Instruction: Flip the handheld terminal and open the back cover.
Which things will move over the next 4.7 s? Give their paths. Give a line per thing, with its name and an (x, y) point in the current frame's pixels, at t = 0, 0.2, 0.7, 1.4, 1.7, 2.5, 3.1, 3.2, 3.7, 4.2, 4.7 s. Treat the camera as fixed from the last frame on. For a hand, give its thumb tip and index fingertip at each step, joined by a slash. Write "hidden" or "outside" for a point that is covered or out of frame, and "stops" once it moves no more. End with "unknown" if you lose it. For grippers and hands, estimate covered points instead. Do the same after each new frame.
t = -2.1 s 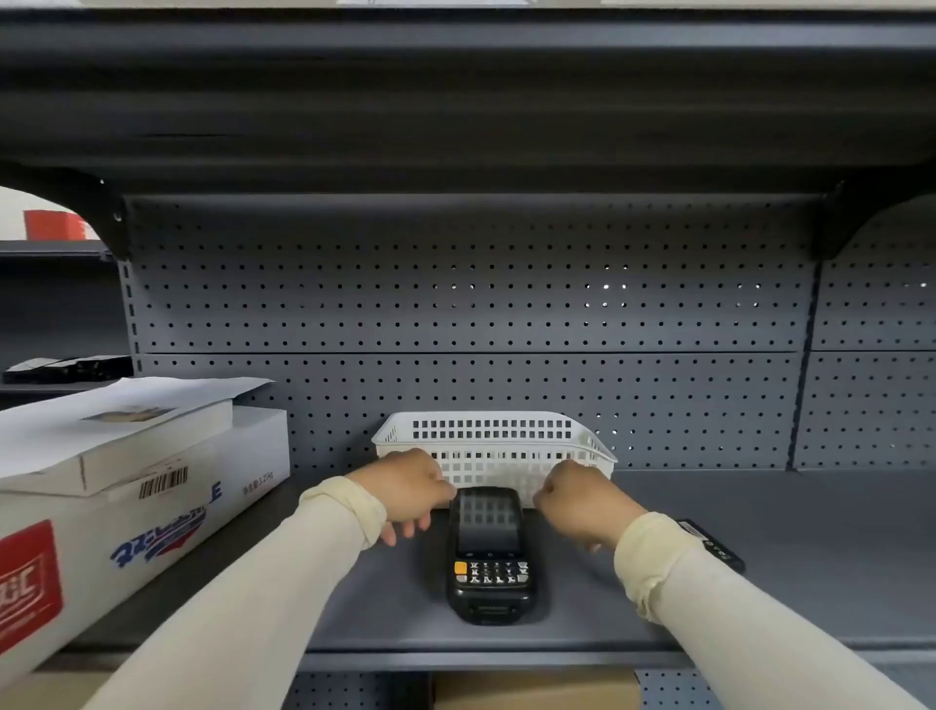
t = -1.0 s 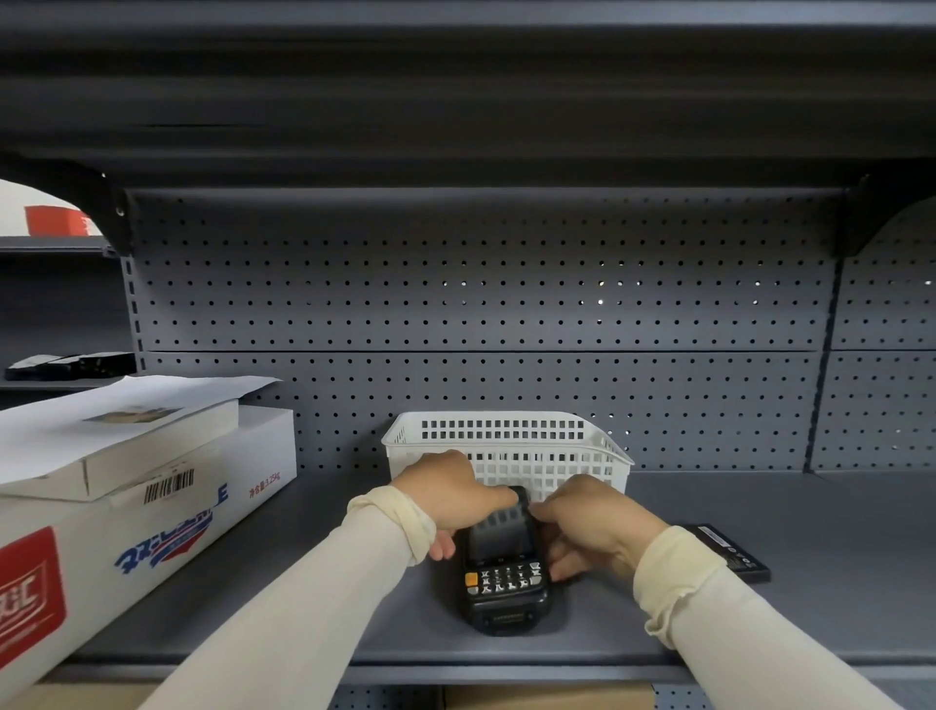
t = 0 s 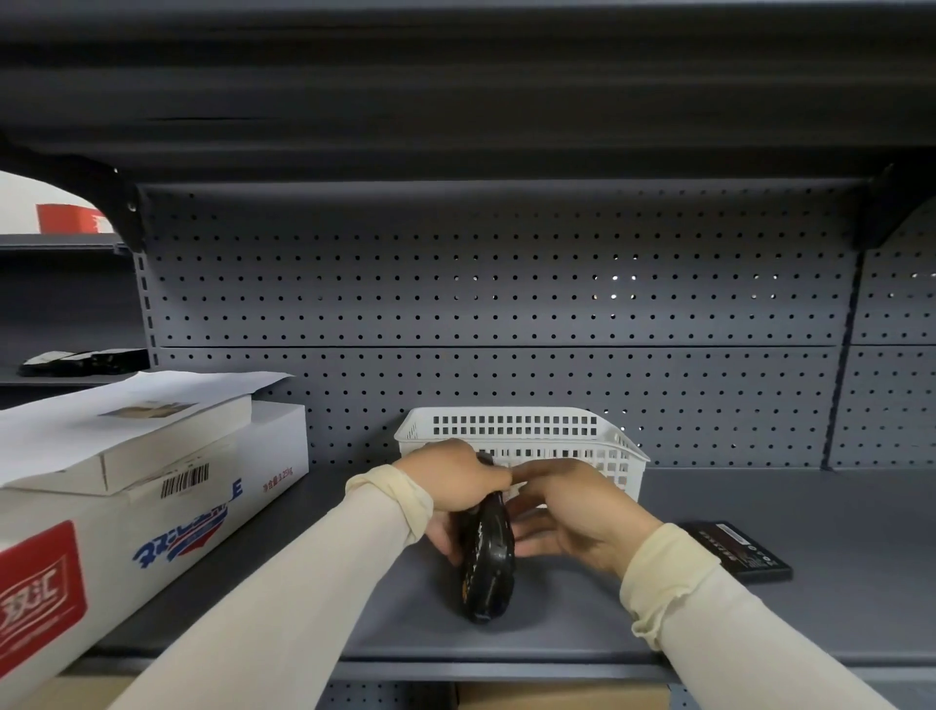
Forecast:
black handheld terminal: (487, 545) (476, 540) (482, 543) (493, 555) (495, 559) stops
black back cover: hidden hidden (489, 538) (493, 550) stops
left hand: (502, 484)/(491, 507) (484, 486)/(477, 503) (465, 490)/(489, 508) (464, 511)/(458, 537) (467, 512)/(458, 537) (461, 506)/(465, 502) (464, 504)/(463, 517) (464, 503)/(458, 521) (469, 497)/(452, 515) (444, 498)/(471, 504) (442, 511)/(470, 511)
right hand: (528, 493)/(495, 488) (511, 511)/(494, 518) (513, 512)/(500, 521) (515, 516)/(514, 528) (515, 519)/(519, 536) (516, 504)/(509, 498) (512, 506)/(505, 510) (512, 505)/(509, 512) (510, 503)/(512, 513) (545, 510)/(505, 495) (543, 507)/(504, 492)

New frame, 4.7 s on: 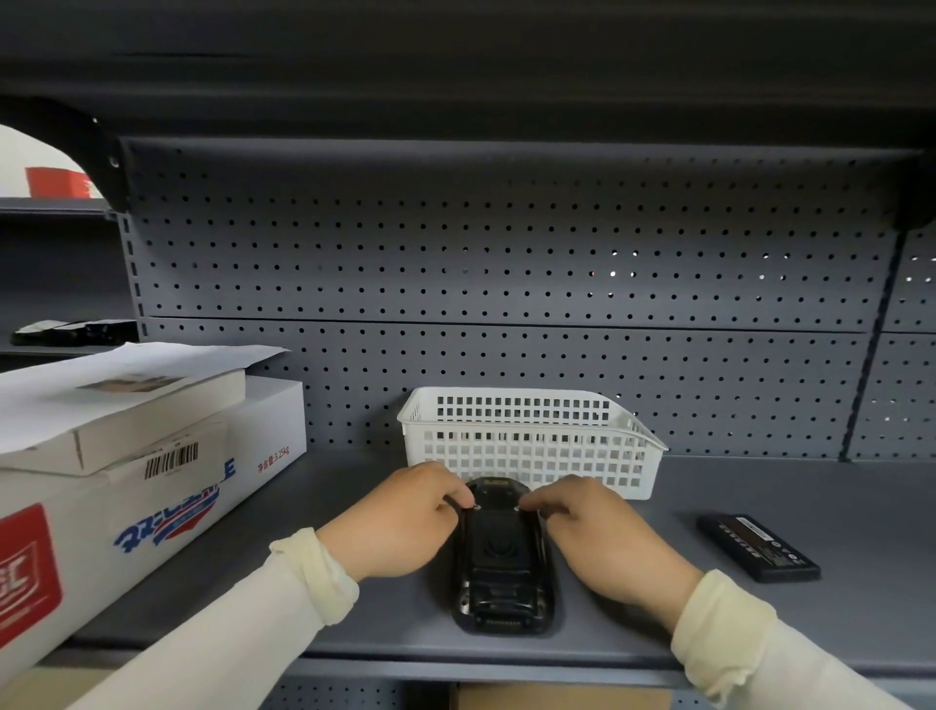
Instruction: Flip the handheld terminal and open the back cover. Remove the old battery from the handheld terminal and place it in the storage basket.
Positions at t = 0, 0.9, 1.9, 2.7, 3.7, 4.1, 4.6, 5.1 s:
black back cover: (502, 545) (502, 544) (501, 543) (499, 529) (373, 543) (371, 553) (369, 570) (369, 570)
left hand: (447, 497)/(477, 498) (448, 502)/(484, 504) (471, 506)/(485, 500) (480, 491)/(475, 477) (365, 506)/(374, 497) (367, 515)/(373, 509) (394, 472)/(401, 475) (496, 528)/(503, 505)
right hand: (555, 496)/(513, 479) (560, 504)/(515, 494) (499, 484)/(498, 510) (517, 499)/(514, 486) (408, 505)/(403, 498) (425, 498)/(416, 504) (461, 471)/(435, 468) (522, 515)/(501, 504)

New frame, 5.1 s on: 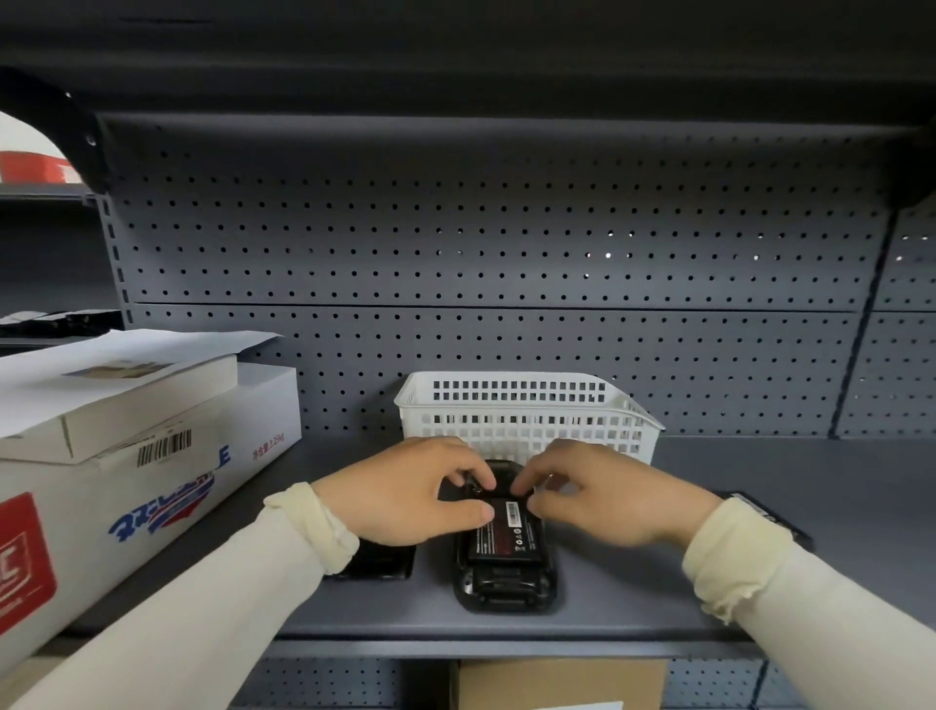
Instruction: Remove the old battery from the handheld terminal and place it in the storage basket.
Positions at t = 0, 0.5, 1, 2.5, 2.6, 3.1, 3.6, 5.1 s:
black battery with barcode label (old): (505, 528) (504, 528) (505, 528) (502, 525) (502, 525) (503, 516) (501, 517) (498, 378)
left hand: (497, 509)/(502, 486) (492, 544)/(499, 494) (494, 560)/(493, 490) (481, 553)/(496, 484) (482, 552)/(496, 481) (479, 541)/(481, 482) (481, 538)/(476, 498) (501, 412)/(503, 364)
right hand: (523, 495)/(501, 485) (505, 542)/(491, 485) (513, 553)/(506, 480) (522, 559)/(517, 494) (519, 555)/(512, 491) (519, 535)/(517, 489) (508, 547)/(501, 490) (510, 405)/(489, 366)

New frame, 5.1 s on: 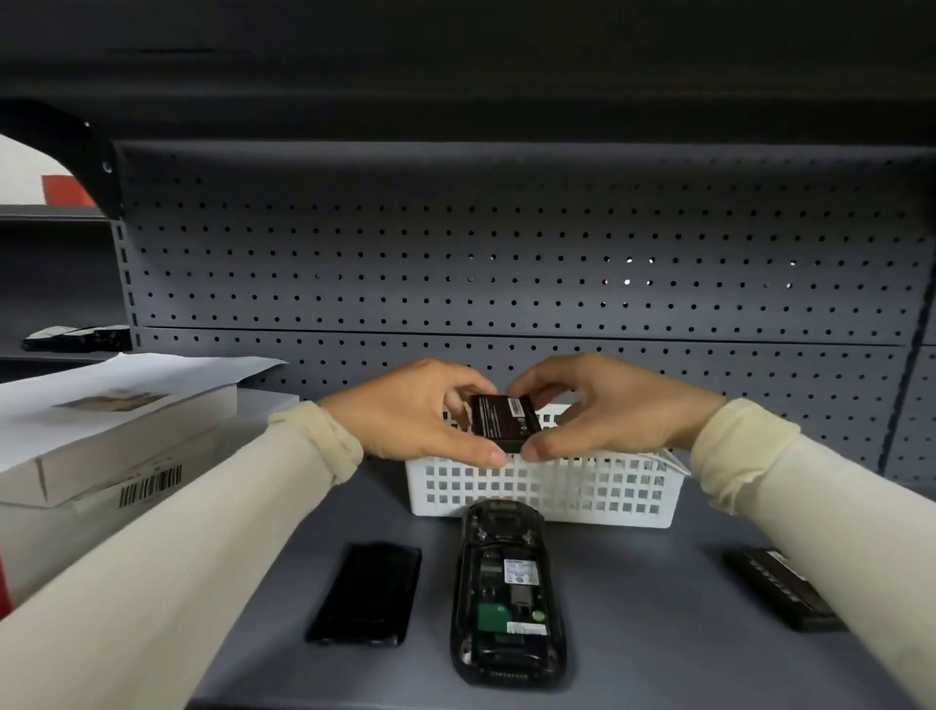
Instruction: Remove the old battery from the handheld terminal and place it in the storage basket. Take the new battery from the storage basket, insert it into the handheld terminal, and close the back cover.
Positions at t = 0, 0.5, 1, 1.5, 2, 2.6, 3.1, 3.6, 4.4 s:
black battery with barcode label (old): (505, 420) (472, 412) hidden hidden hidden hidden hidden hidden hidden
black battery with barcode label (new): (790, 587) (790, 587) (790, 587) (790, 587) (790, 587) (822, 592) (822, 590) (745, 526) (513, 571)
left hand: (508, 456)/(512, 401) (469, 438)/(470, 392) (459, 454)/(463, 460) (472, 453)/(466, 448) (633, 404)/(619, 398) (822, 622)/(708, 568) (821, 631)/(732, 570) (750, 563)/(681, 510) (499, 600)/(506, 529)
right hand: (518, 450)/(496, 404) (479, 433)/(477, 401) (493, 467)/(489, 458) (496, 454)/(494, 456) (621, 393)/(623, 402) (818, 579)/(777, 554) (854, 641)/(765, 553) (758, 563)/(717, 504) (524, 601)/(509, 540)

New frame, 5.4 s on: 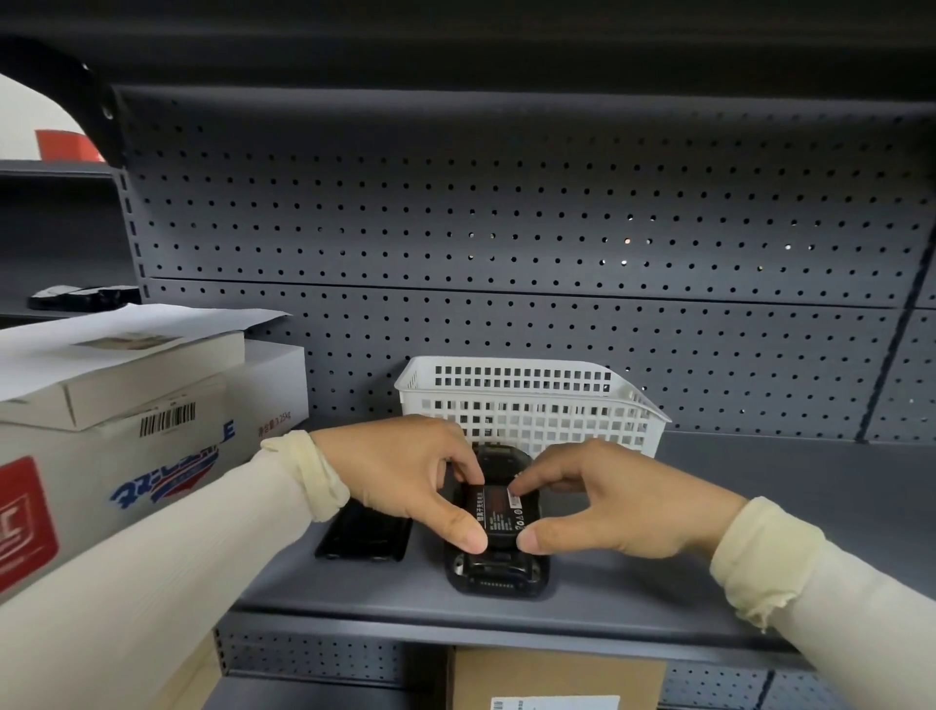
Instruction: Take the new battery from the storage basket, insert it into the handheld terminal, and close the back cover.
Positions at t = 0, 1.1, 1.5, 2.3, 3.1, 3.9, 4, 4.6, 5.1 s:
black back cover: (367, 531) (367, 531) (367, 531) (367, 531) (431, 442) (501, 481) (498, 482) (499, 496) (499, 508)
left hand: (491, 545)/(494, 485) (485, 529)/(482, 494) (484, 527)/(485, 488) (343, 571)/(380, 495) (420, 500)/(429, 399) (475, 452)/(476, 430) (470, 453)/(475, 431) (477, 464)/(485, 444) (481, 474)/(486, 464)
right hand: (513, 539)/(498, 490) (510, 540)/(504, 514) (510, 536)/(508, 516) (478, 489)/(472, 480) (447, 409)/(442, 393) (519, 463)/(516, 441) (516, 466)/(511, 444) (517, 474)/(514, 455) (511, 482)/(509, 460)

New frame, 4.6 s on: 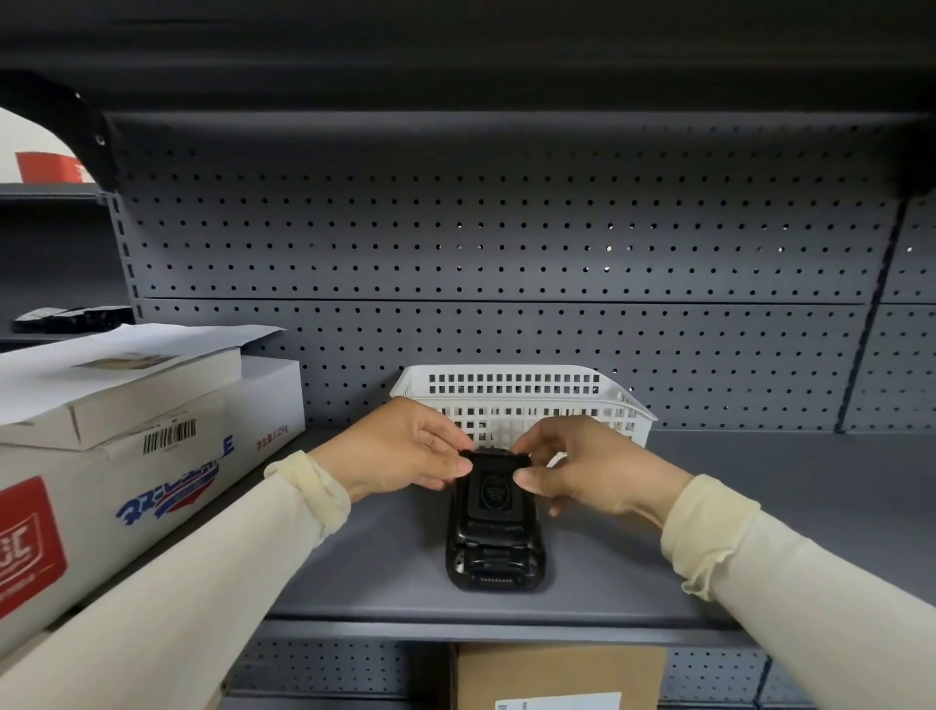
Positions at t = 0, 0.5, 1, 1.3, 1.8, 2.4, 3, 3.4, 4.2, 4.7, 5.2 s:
black handheld terminal: (496, 533) (496, 533) (497, 524) (496, 521) (495, 521) (494, 521) (495, 520) (496, 521) (497, 521) (483, 520) (476, 524)
black back cover: (496, 498) (495, 510) (497, 514) (496, 510) (495, 510) (494, 510) (495, 510) (496, 513) (497, 510) (480, 520) (465, 521)
left hand: (473, 467)/(480, 448) (478, 477)/(482, 468) (482, 482)/(478, 479) (483, 494)/(481, 482) (484, 496)/(480, 477) (482, 493)/(476, 475) (481, 491)/(476, 474) (483, 492)/(477, 477) (481, 475)/(471, 480) (561, 475)/(492, 485) (521, 460)/(485, 466)
right hand: (512, 475)/(508, 458) (506, 483)/(503, 463) (506, 488)/(501, 469) (504, 495)/(505, 471) (503, 497)/(506, 475) (504, 497)/(517, 482) (505, 492)/(513, 477) (507, 487)/(508, 469) (526, 480)/(541, 504) (545, 443)/(531, 458) (527, 453)/(502, 466)

